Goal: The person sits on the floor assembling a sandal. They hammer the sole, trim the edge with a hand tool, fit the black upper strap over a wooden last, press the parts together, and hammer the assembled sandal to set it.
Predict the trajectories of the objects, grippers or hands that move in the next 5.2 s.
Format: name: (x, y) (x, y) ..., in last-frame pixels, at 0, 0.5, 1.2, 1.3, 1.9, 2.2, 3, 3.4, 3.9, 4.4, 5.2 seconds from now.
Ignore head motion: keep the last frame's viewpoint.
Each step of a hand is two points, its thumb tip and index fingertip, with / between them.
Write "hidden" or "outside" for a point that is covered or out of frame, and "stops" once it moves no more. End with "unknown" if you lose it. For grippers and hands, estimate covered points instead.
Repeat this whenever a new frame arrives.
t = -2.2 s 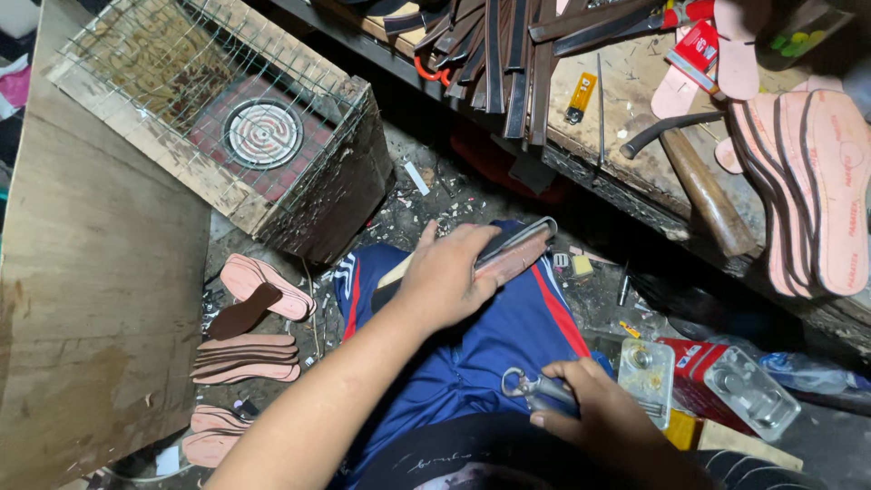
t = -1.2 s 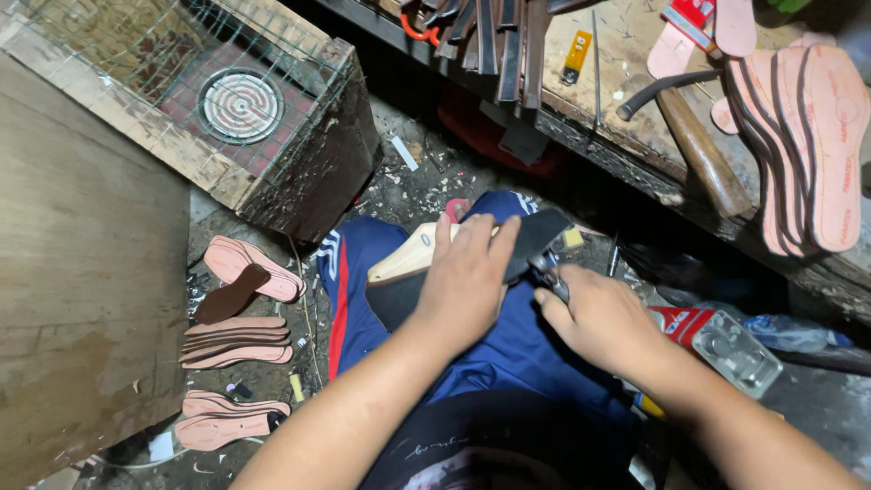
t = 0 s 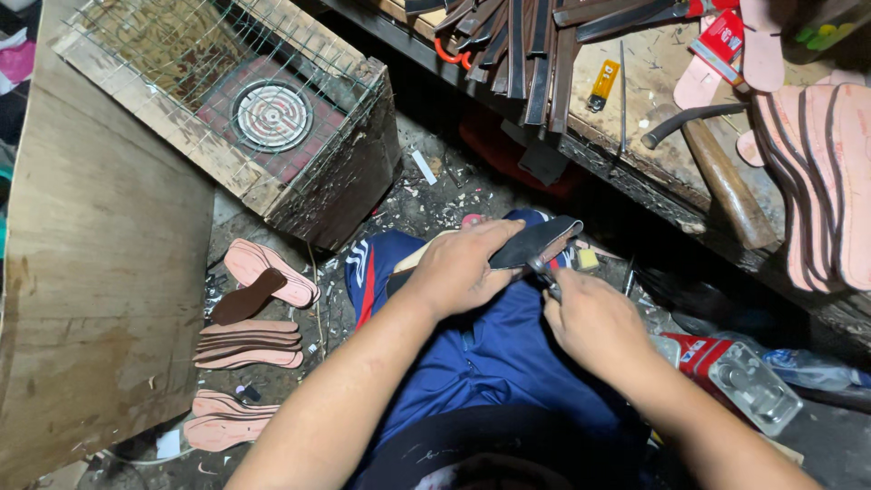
wooden last with black upper and pink insole: (483, 256) (492, 247) (552, 236) (528, 247) (521, 278) (514, 275) (436, 260) (444, 269) (442, 263) (444, 260) (450, 260)
metal pincers with grey handles: (550, 280) (541, 271) (647, 257) (628, 260) (573, 352) (559, 346) (441, 338) (463, 336) (439, 304) (434, 308) (442, 315)
left hand: (518, 272)/(521, 223) (518, 241)/(522, 219) (553, 260)/(553, 176) (543, 265)/(538, 189) (526, 320)/(535, 275) (524, 312)/(523, 260) (384, 317)/(399, 270) (399, 342)/(419, 299) (388, 314)/(396, 275) (395, 313)/(394, 269) (402, 315)/(397, 259)
right hand: (545, 298)/(560, 284) (540, 292)/(553, 272) (588, 275)/(605, 244) (581, 270)/(591, 245) (571, 369)/(537, 340) (532, 334)/(525, 336) (414, 345)/(417, 338) (455, 360)/(460, 340) (432, 317)/(448, 307) (444, 336)/(456, 308) (440, 338)/(446, 308)

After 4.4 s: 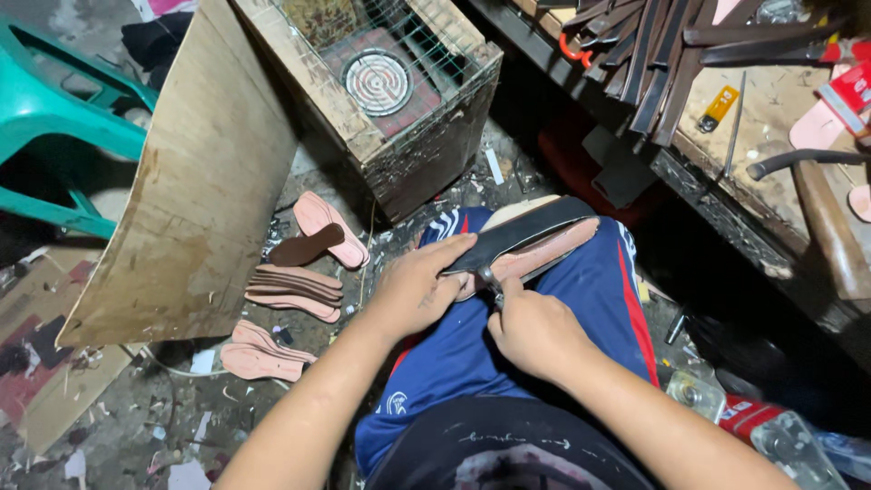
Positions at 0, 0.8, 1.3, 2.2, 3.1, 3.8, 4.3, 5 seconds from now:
wooden last with black upper and pink insole: (521, 242) (525, 246) (475, 243) (530, 269) (540, 278) (556, 259) (548, 250) (549, 254)
metal pincers with grey handles: (495, 290) (506, 294) (560, 272) (666, 268) (643, 295) (646, 272) (634, 266) (616, 277)
left hand: (463, 281)/(471, 241) (467, 286)/(474, 234) (447, 253)/(442, 210) (568, 298)/(569, 241) (593, 289)/(606, 245) (605, 271)/(610, 228) (592, 255)/(607, 223) (592, 267)/(609, 230)
right hand: (500, 318)/(515, 295) (500, 315)/(511, 289) (521, 289)/(542, 258) (610, 269)/(639, 255) (644, 313)/(656, 300) (623, 286)/(653, 272) (621, 282)/(632, 265) (600, 280)/(613, 268)

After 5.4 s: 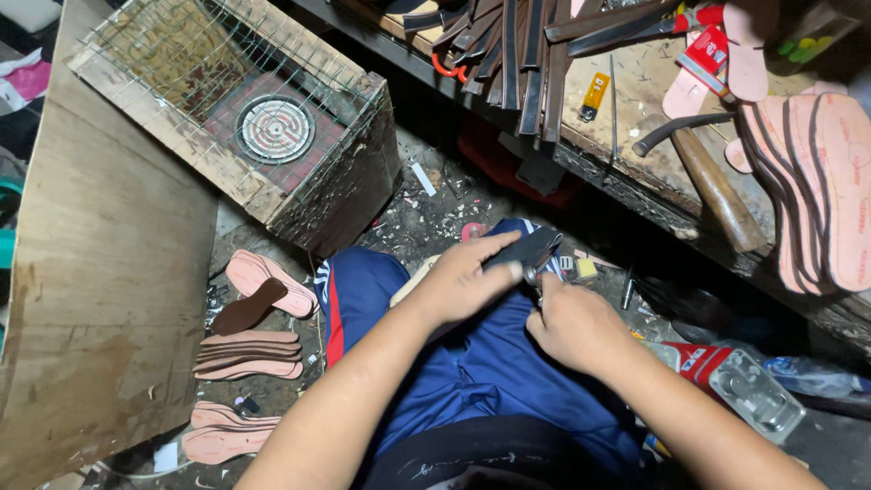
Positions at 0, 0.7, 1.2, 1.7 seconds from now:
metal pincers with grey handles: (539, 286) (553, 273) (561, 282) (562, 279)
right hand: (535, 315)/(553, 299) (538, 279)/(545, 269) (550, 304)/(555, 277) (541, 285)/(556, 277)

